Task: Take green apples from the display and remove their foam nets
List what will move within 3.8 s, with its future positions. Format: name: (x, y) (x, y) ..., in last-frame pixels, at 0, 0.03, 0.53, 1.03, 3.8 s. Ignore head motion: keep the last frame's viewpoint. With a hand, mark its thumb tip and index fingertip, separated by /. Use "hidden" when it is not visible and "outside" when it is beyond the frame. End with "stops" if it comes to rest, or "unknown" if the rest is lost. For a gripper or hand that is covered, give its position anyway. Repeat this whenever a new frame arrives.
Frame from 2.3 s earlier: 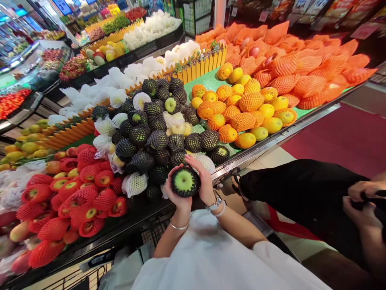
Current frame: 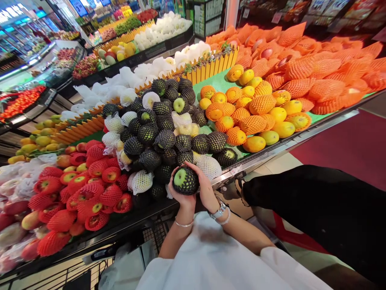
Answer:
left hand: (172, 179)/(177, 171) (172, 178)/(178, 171) (177, 178)/(181, 173) (167, 172)/(177, 162) unknown
right hand: (201, 173)/(188, 163) (202, 171)/(189, 161) (197, 173)/(186, 168) (189, 187)/(191, 160) (189, 151)/(185, 152)

